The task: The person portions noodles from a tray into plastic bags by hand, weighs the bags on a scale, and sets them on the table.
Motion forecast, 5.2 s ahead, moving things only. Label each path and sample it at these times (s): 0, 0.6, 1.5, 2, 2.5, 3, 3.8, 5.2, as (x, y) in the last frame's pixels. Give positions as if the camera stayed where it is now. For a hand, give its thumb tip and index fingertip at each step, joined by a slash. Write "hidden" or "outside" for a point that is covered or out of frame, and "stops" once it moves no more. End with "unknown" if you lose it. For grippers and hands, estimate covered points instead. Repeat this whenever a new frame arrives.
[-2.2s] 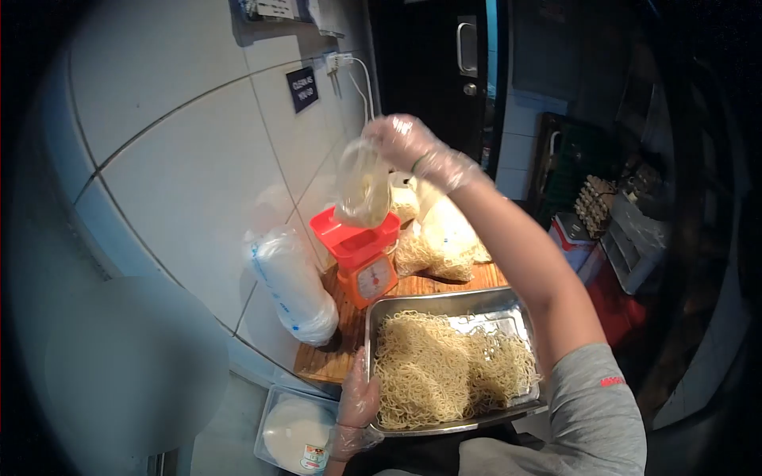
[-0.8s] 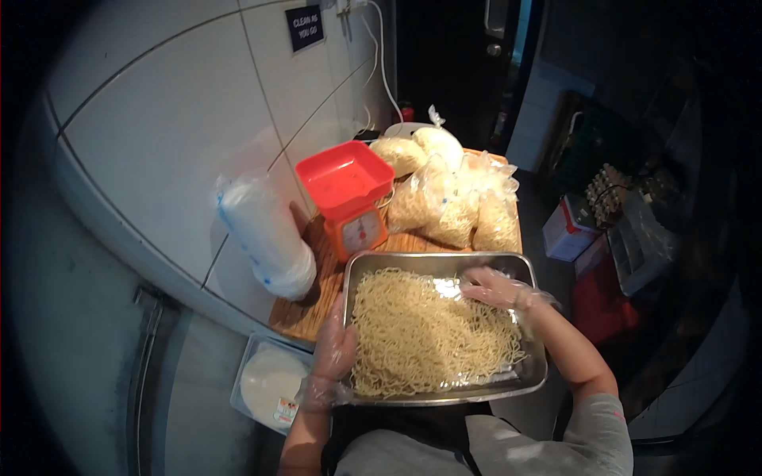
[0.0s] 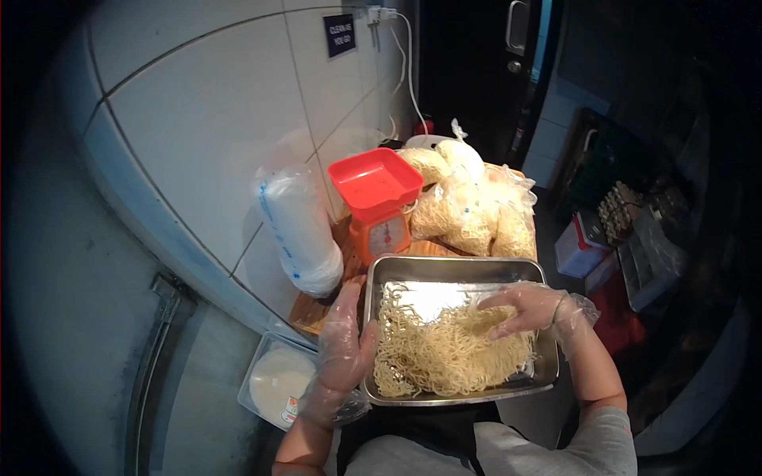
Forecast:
clear plastic bag with blue mark: hidden (291, 182) (419, 224) (376, 255) (380, 256) (396, 254) (417, 267) (447, 248)
loose yellow noodles: (452, 349) (442, 353) (476, 360) (447, 362) (459, 362) (457, 362) (504, 328) (460, 353)
left hand: (369, 322)/(354, 285) (291, 179)/(279, 180) (441, 282)/(430, 234) (375, 299)/(376, 287) (381, 300)/(374, 305) (382, 288)/(379, 282) (394, 289)/(406, 274) (455, 310)/(469, 276)
right hand: (494, 339)/(480, 306) (436, 343)/(428, 316) (452, 238)/(450, 221) (403, 343)/(397, 305) (415, 339)/(405, 326) (447, 357)/(432, 327) (518, 269)/(503, 234) (454, 268)/(442, 261)

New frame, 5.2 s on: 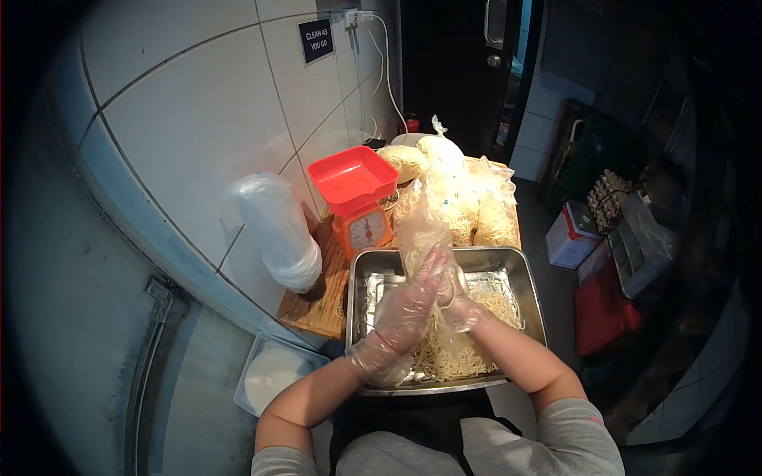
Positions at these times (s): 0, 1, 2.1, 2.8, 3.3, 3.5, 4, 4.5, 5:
clear plastic bag with blue mark: (423, 238) (406, 281) (411, 226) (357, 164) (371, 164) (352, 166) (359, 145) (440, 165) (432, 223)
left hand: (430, 296)/(442, 262) (407, 292)/(408, 258) (394, 178)/(397, 161) (341, 140)/(324, 122) (340, 155)/(329, 136) (347, 157)/(342, 144) (340, 101)/(354, 77) (428, 124)/(442, 94) (435, 201)/(446, 188)
right hand: (431, 257)/(420, 251) (416, 288)/(407, 266) (445, 317)/(445, 293) (445, 319)/(444, 293) (445, 318)/(446, 294) (445, 319)/(446, 294) (444, 321)/(446, 299) (447, 319)/(446, 295) (447, 339)/(450, 313)

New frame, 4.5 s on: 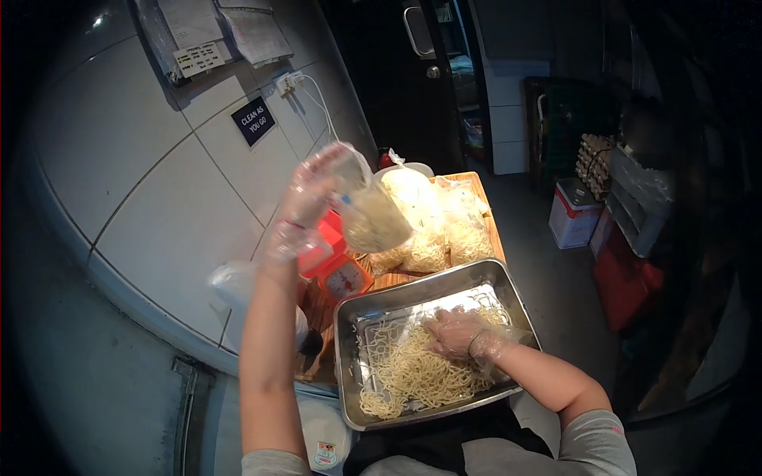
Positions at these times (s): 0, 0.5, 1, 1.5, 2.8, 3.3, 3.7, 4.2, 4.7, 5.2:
clear plastic bag with blue mark: (369, 212) (401, 259) (391, 240) stops
loose yellow noodles: (426, 371) (426, 371) (426, 349) (419, 364) (411, 360) (406, 360) (399, 361) (419, 355) (410, 354) (411, 358)
left hand: (339, 182)/(345, 146) (391, 240)/(400, 223) (402, 271)/(383, 235) (346, 372)/(351, 344) (316, 390)/(314, 379) (384, 386)/(379, 384) (329, 397)/(329, 396) (335, 363)/(333, 351) (324, 345)/(321, 338) (253, 289)/(235, 246)
right hand: (430, 347)/(428, 324) (432, 366)/(434, 340) (432, 315)/(440, 298) (404, 359)/(396, 335) (416, 311)/(422, 310) (435, 371)/(423, 334) (436, 323)/(422, 296) (458, 362)/(451, 306) (437, 307)/(426, 288) (433, 359)/(408, 314)

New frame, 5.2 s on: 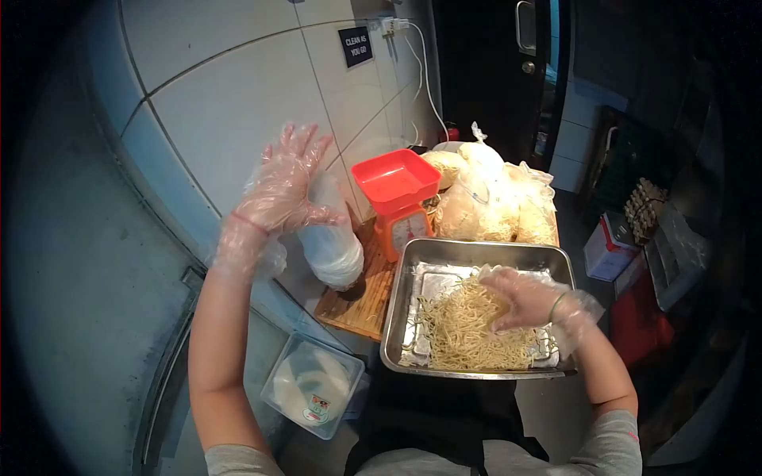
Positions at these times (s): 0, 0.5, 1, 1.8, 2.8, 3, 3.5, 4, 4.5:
clear plastic bag: hidden (313, 189) (278, 144) (439, 237) (429, 254) (431, 252) (450, 257) (487, 245) (481, 243)
loose yellow noodles: (474, 327) (474, 328) (474, 328) (474, 328) (505, 271) (496, 299) (484, 322) (501, 326) (497, 349)
left hand: (336, 203)/(331, 149) (333, 184)/(316, 174) (248, 89)/(258, 89) (432, 274)/(440, 250) (415, 279)/(413, 261) (409, 268)/(413, 243) (429, 259)/(435, 240) (480, 284)/(504, 243) (486, 282)/(499, 244)
right hand: (493, 334)/(479, 282) (478, 349)/(467, 299) (477, 350)/(467, 299) (462, 253)/(458, 232) (543, 184)/(535, 135) (519, 237)/(517, 200) (514, 306)/(502, 278) (502, 280)/(489, 278) (466, 245)/(464, 244)

